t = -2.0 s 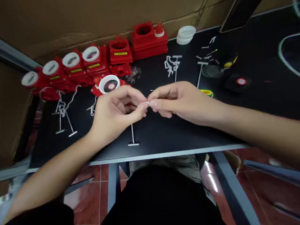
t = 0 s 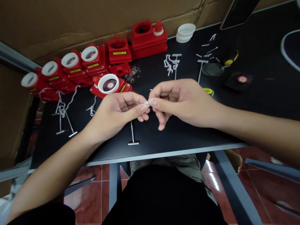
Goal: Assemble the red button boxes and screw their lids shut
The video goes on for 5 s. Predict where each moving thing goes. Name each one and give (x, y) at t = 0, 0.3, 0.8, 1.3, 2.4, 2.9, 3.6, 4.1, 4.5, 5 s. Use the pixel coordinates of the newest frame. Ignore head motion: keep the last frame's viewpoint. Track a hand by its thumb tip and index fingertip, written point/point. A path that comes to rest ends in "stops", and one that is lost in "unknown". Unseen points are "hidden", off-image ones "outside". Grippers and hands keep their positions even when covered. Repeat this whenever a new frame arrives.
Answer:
white string: (147, 104) (146, 101) (147, 101) (148, 99) (152, 104) (151, 108) (152, 108) (151, 104) (152, 101) (153, 101)
left hand: (160, 108)/(149, 111) (158, 104)/(150, 108) (159, 105)/(150, 108) (159, 104)/(149, 106) (166, 108)/(150, 107) (162, 109)/(151, 108) (160, 120)/(148, 115) (152, 106)/(152, 106) (161, 107)/(148, 111) (157, 107)/(147, 112)
right hand: (138, 115)/(151, 109) (140, 109)/(155, 101) (149, 105)/(150, 111) (144, 109)/(152, 108) (156, 105)/(159, 109) (155, 107)/(157, 111) (155, 107)/(160, 112) (160, 104)/(163, 106) (162, 102)/(166, 101) (163, 101)/(169, 102)

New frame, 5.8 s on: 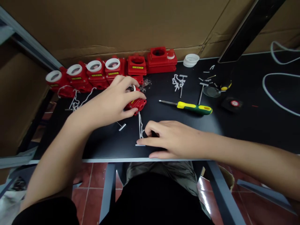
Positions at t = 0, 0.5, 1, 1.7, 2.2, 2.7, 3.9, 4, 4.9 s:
red button box with white ring: (134, 101) (129, 104) (114, 105) (113, 104) (116, 105) (114, 99) (109, 98) stops
white string: (142, 127) (151, 124) (139, 126) (139, 115) (137, 124) (117, 129) (96, 120) (97, 120) (88, 128)
small metal T-shaped hammer: (140, 137) (170, 133) (159, 131) (159, 121) (159, 130) (132, 137) (79, 124) (78, 118) (64, 132)
left hand: (141, 111)/(146, 102) (132, 107)/(137, 102) (119, 114)/(119, 98) (117, 106)/(111, 93) (112, 112)/(119, 98) (109, 105)/(116, 90) (70, 130)/(77, 131) (70, 124)/(76, 126) (151, 111)/(152, 117)
right hand: (149, 154)/(141, 142) (168, 138)/(186, 140) (162, 138)/(174, 136) (163, 123)/(159, 122) (165, 133)/(157, 133) (140, 142)/(135, 145) (125, 140)/(131, 139) (136, 133)/(142, 134) (158, 105)/(160, 109)

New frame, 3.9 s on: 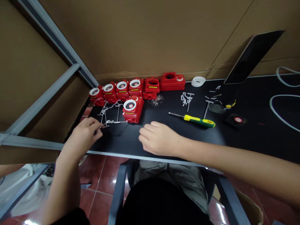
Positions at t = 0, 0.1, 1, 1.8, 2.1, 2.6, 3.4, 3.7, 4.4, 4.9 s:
white string: (120, 122) (120, 122) (114, 128) stops
small metal T-shaped hammer: (107, 124) (107, 120) (97, 129) stops
red box lid with round hole: (152, 84) (152, 84) (152, 84) (152, 84) (150, 85) (174, 88) (156, 125) (160, 119) (162, 122) (162, 115)
red box base with switch: (150, 95) (150, 95) (150, 95) (150, 95) (149, 95) (164, 94) (154, 138) (157, 134) (159, 128) (159, 128)
left hand: (102, 128)/(105, 129) (102, 123)/(104, 125) (162, 119)/(163, 125) (159, 125)/(161, 123) (159, 126)/(161, 124) (155, 124)/(155, 129) (150, 113)/(152, 115) (161, 118)/(158, 107) (158, 142)/(164, 110) (161, 128)/(162, 106)
right hand: (140, 140)/(144, 141) (149, 136)/(153, 138) (169, 115)/(170, 119) (166, 104)/(162, 95) (154, 98)/(148, 83) (178, 102)/(172, 85) (159, 143)/(153, 134) (164, 134)/(162, 123) (205, 88)/(195, 84) (203, 86)/(196, 82)

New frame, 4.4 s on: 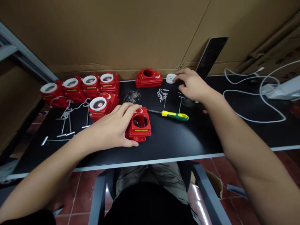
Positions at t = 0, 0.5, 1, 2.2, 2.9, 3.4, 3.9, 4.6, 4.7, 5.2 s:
red box lid with round hole: (140, 122) (139, 114) (136, 109) (155, 144) (155, 125) (153, 118) (156, 121) stops
red box base with switch: (138, 136) (138, 136) (138, 136) (138, 136) (132, 100) (131, 108) (133, 110) stops
white plastic ring: (172, 77) (174, 74) (170, 83) (163, 87) (165, 93) (166, 98) (158, 114) (158, 120) stops
left hand: (138, 145)/(141, 108) (140, 128)/(139, 104) (141, 128)/(134, 90) (154, 164)/(161, 124) (159, 148)/(150, 108) (147, 131)/(148, 116) (148, 133)/(150, 132) (147, 131)/(150, 127) stops
right hand: (177, 86)/(168, 82) (175, 84)/(169, 80) (176, 78)/(175, 84) (164, 89)/(166, 83) (169, 101)/(162, 98) (170, 106)/(161, 106) (163, 121)/(160, 122) (163, 130)/(156, 117) stops

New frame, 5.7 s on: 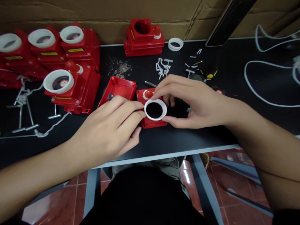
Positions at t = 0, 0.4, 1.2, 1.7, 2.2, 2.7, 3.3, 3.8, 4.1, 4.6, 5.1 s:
white plastic ring: (155, 109) (155, 109) (154, 109) (152, 111) (152, 111) (152, 111) (154, 115) stops
left hand: (137, 125)/(145, 119) (136, 124)/(146, 118) (139, 124)/(148, 114) (139, 121)/(146, 114) (139, 120)/(144, 118) (143, 125)/(149, 112) (146, 128)/(149, 110) (144, 128)/(149, 113) stops
right hand: (161, 120)/(150, 107) (161, 120)/(151, 108) (160, 119)/(158, 111) (159, 121)/(161, 116) (160, 120)/(161, 116) (156, 123)/(159, 115) (163, 125)/(164, 121) (160, 125)/(156, 118) (154, 127)/(157, 113) (159, 127)/(151, 110) (159, 125)/(146, 101)

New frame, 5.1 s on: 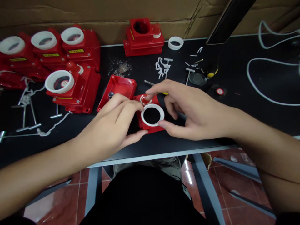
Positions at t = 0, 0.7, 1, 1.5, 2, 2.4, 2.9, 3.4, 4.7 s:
right hand: (158, 125)/(145, 101) (158, 122)/(150, 111) (157, 131)/(150, 116) (157, 126)/(150, 114) (152, 127)/(147, 110) (157, 130)/(144, 111) (151, 130)/(143, 102) (149, 129)/(143, 102) (163, 127)/(141, 110)

